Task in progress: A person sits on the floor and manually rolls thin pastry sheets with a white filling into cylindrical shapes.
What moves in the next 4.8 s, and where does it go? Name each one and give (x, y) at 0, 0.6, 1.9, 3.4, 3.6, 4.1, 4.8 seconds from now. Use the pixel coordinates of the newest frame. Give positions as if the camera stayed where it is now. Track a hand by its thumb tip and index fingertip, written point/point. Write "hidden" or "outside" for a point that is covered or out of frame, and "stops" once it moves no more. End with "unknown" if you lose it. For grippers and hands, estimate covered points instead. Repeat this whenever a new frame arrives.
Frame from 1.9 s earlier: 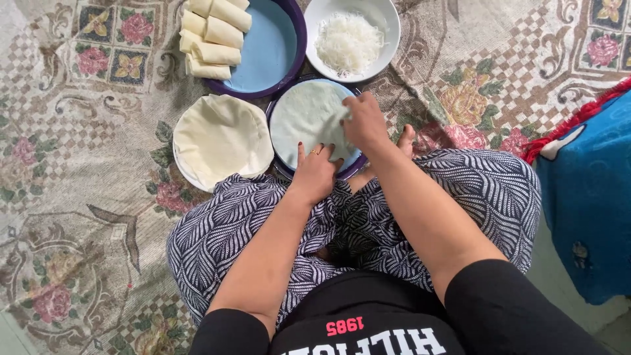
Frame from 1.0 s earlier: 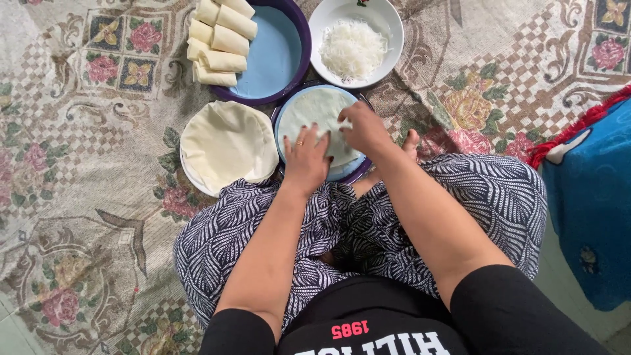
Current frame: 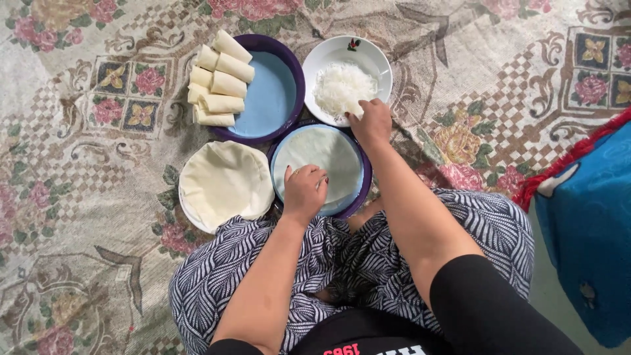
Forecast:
clump of white shredded filling: hidden hidden (349, 109) (348, 81) (343, 81) (329, 157) (329, 176)
left hand: (328, 179)/(326, 173) (330, 179)/(330, 176) (341, 104)/(344, 103) (338, 97)/(339, 93) (340, 100)/(332, 72) (325, 162)/(322, 152) (316, 180)/(322, 175)
right hand: (352, 116)/(360, 104) (355, 105)/(351, 104) (348, 121)/(352, 97) (357, 75)/(353, 69) (343, 85)/(340, 80) (343, 146)/(347, 156) (343, 173)/(337, 169)

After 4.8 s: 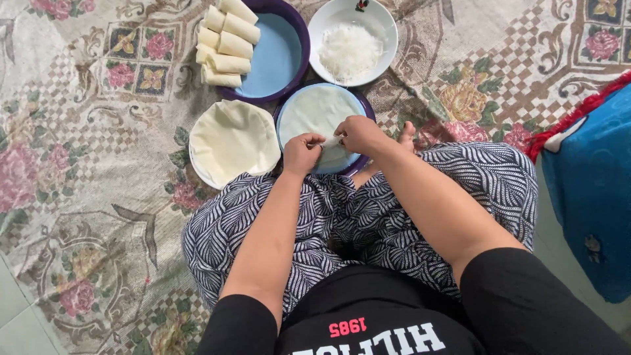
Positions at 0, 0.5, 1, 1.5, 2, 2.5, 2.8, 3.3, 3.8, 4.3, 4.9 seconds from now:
left hand: (318, 146)/(324, 142) (318, 148)/(321, 138) (322, 147)/(328, 141) (324, 143)/(330, 140) (321, 146)/(329, 145) (325, 159)/(324, 142) (310, 157)/(313, 135) (306, 153)/(320, 139) (317, 148)/(329, 137) (327, 129)/(328, 125) (344, 89)/(346, 91)
right hand: (345, 139)/(340, 135) (348, 137)/(341, 133) (356, 139)/(335, 131) (353, 152)/(336, 141) (353, 149)/(333, 141) (345, 149)/(328, 144) (361, 142)/(341, 129) (359, 148)/(337, 141) (346, 145)/(336, 141) (363, 100)/(361, 95) (361, 99)/(359, 91)

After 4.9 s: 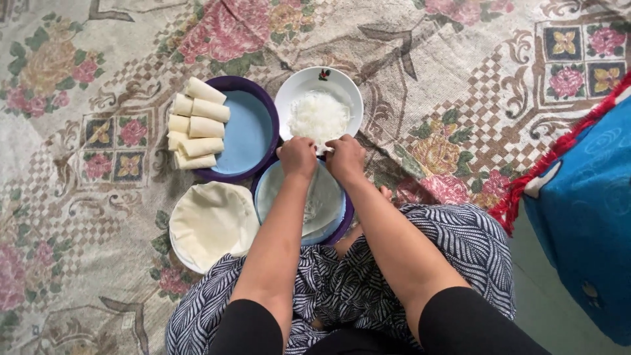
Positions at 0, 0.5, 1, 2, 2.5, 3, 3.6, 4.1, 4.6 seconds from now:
left hand: (312, 147)/(315, 149) (313, 139)/(314, 141) (278, 182)/(278, 184) (297, 196)/(301, 194) (285, 209)/(293, 197) (282, 204)/(288, 195) (293, 208)/(294, 214) (297, 184)/(290, 173) (300, 163)/(294, 155)
right hand: (330, 154)/(328, 147) (314, 151)/(313, 127) (292, 174)/(290, 170) (307, 200)/(305, 197) (308, 201)/(302, 193) (314, 198)/(307, 187) (314, 198)/(313, 191) (322, 190)/(316, 183) (322, 192)/(316, 189)

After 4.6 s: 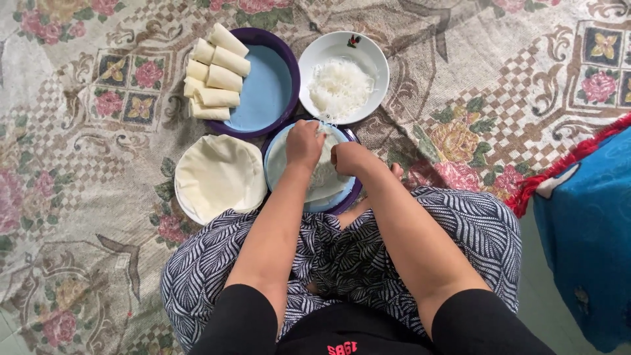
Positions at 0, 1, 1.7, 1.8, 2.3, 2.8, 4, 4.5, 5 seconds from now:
left hand: (322, 136)/(317, 127) (322, 101)/(326, 102) (312, 171)/(313, 169) (312, 173)/(312, 172) (307, 177)/(307, 167) (316, 151)/(315, 146) (330, 130)/(329, 128) (335, 113)/(338, 114) (328, 108)/(331, 110)
right hand: (340, 168)/(334, 165) (335, 141)/(333, 122) (325, 175)/(322, 176) (328, 173)/(322, 172) (339, 176)/(321, 170) (351, 139)/(347, 133) (349, 140)/(342, 124) (334, 130)/(338, 103) (341, 118)/(337, 112)

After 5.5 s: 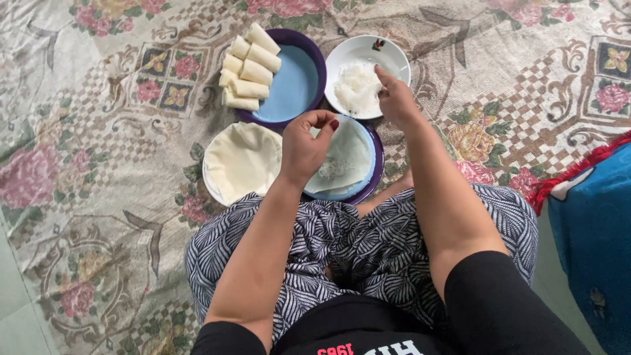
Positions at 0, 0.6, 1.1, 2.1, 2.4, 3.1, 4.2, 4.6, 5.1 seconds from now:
left hand: (336, 123)/(335, 123) (322, 171)/(324, 167) (338, 162)/(336, 163) (332, 173)/(333, 164) (329, 172)/(328, 168) (317, 172)/(330, 165) (314, 177)/(326, 163) (318, 174)/(333, 157) (333, 175)/(331, 149)
right hand: (382, 95)/(377, 73) (391, 82)/(381, 76) (360, 141)/(352, 124) (365, 157)/(356, 157) (354, 164)/(341, 164) (365, 164)/(343, 162) (367, 172)/(348, 163) (364, 168)/(349, 159) (356, 166)/(340, 161)

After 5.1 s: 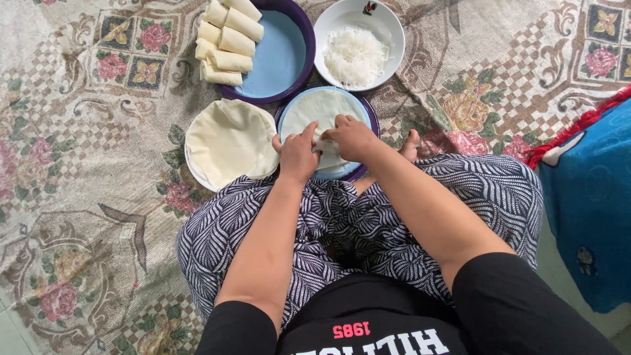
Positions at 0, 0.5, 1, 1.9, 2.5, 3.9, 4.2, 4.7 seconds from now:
left hand: (318, 151)/(315, 124) (304, 147)/(311, 136) (314, 155)/(316, 138) (310, 153)/(309, 140) (300, 156)/(311, 151) (292, 157)/(302, 147) (305, 163)/(300, 147) (300, 157)/(303, 158)
right hand: (342, 141)/(325, 136) (355, 142)/(336, 136) (358, 139)/(339, 135) (367, 139)/(345, 132) (349, 167)/(331, 150) (345, 160)/(330, 151) (343, 159)/(332, 152) (336, 157)/(329, 149)

